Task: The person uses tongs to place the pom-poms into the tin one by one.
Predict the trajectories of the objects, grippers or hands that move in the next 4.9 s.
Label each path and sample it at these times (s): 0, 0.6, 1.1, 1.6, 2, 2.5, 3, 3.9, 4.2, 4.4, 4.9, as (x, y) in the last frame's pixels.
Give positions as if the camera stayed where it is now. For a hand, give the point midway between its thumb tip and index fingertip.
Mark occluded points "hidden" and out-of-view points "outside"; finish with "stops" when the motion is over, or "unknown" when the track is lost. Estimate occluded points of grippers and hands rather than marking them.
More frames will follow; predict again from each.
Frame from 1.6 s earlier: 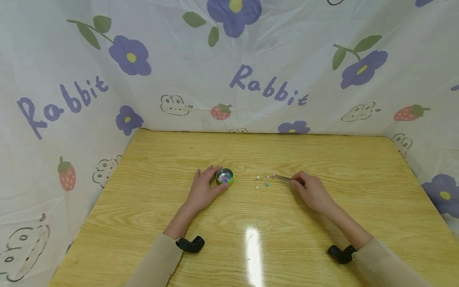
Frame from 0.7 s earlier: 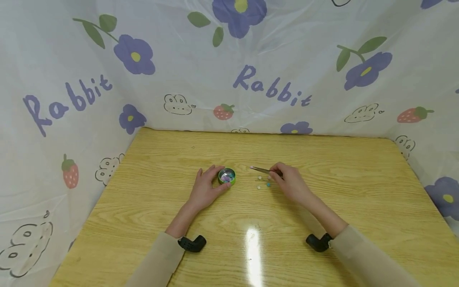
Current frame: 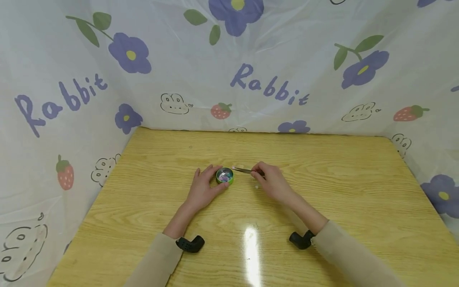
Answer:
metal tweezers: (250, 171) (242, 176) (247, 171) (259, 172) (271, 176) (283, 180) stops
pink pom-pom: (235, 167) (226, 175) hidden hidden hidden hidden hidden hidden hidden hidden hidden
right hand: (245, 173) (237, 177) (243, 174) (254, 174) (266, 177) (278, 181) stops

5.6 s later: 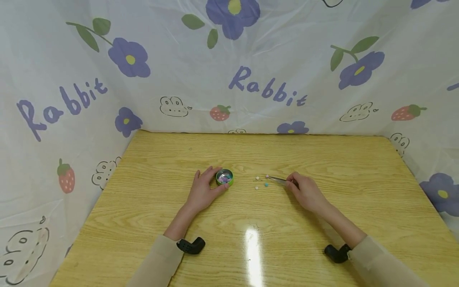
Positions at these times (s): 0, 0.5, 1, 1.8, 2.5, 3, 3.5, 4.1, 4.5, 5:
metal tweezers: (283, 180) (271, 174) (253, 175) (241, 176) (253, 174) (270, 172) (281, 178) (286, 185) stops
pink pom-pom: (268, 176) (255, 170) (236, 171) (225, 172) hidden hidden hidden hidden hidden hidden
right hand: (279, 182) (267, 176) (249, 177) (238, 178) (249, 177) (264, 174) (276, 180) (280, 186) stops

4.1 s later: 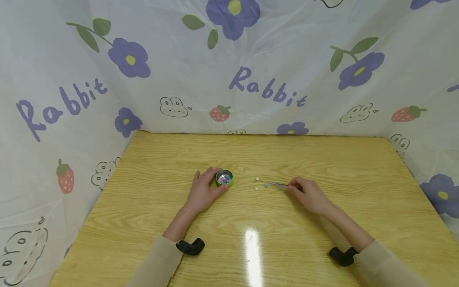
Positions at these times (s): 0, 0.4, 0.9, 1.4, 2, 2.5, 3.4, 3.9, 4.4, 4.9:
metal tweezers: (285, 186) (285, 187) (284, 188) (285, 186) (281, 179) (261, 178) (241, 179) (241, 178) (247, 176) (261, 178)
turquoise pom-pom: (265, 186) (265, 186) (266, 186) (268, 182) (265, 174) (244, 172) (225, 177) (224, 177) hidden hidden
right hand: (280, 187) (281, 189) (280, 189) (281, 187) (277, 181) (257, 179) (238, 180) (237, 180) (242, 178) (255, 179)

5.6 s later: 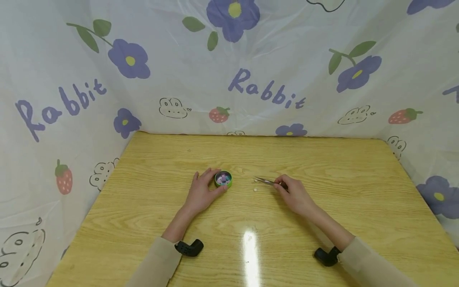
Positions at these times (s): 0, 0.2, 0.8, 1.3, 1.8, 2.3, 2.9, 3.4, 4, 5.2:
metal tweezers: (272, 183) (273, 183) (273, 183) (272, 184) (272, 184) (273, 184) (271, 181) (260, 176) (244, 176) (248, 177)
white pom-pom: (255, 180) (255, 180) (255, 180) (256, 180) (256, 180) (257, 180) (256, 176) (245, 171) (228, 173) hidden
right hand: (267, 185) (268, 185) (269, 186) (268, 186) (268, 186) (268, 186) (267, 182) (257, 178) (241, 178) (243, 179)

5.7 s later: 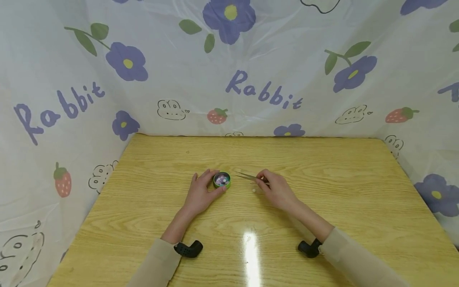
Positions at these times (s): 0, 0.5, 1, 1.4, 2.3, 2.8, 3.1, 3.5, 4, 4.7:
metal tweezers: (253, 178) (261, 179) (271, 186) (276, 189) (272, 193) (271, 193) (272, 194) (270, 188) (256, 182) (244, 181)
white pom-pom: (254, 191) (254, 191) (254, 191) (254, 191) (254, 191) (254, 190) (255, 189) (253, 184) (239, 178) (226, 177)
right hand: (249, 180) (257, 181) (267, 187) (272, 190) (268, 195) (267, 195) (267, 195) (266, 190) (252, 183) (240, 182)

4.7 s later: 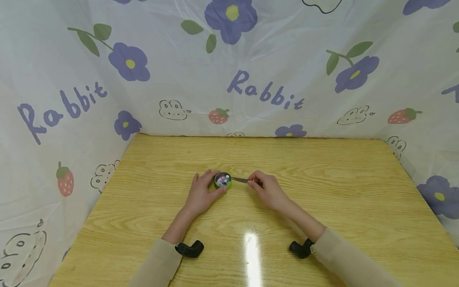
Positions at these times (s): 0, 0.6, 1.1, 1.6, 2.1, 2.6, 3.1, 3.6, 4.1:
metal tweezers: (245, 181) (244, 181) (244, 181) (258, 180) (277, 181) (291, 182) (304, 182) (300, 184) hidden
right hand: (241, 182) (239, 182) (240, 182) (253, 181) (269, 182) (284, 183) (296, 182) (294, 186) unknown

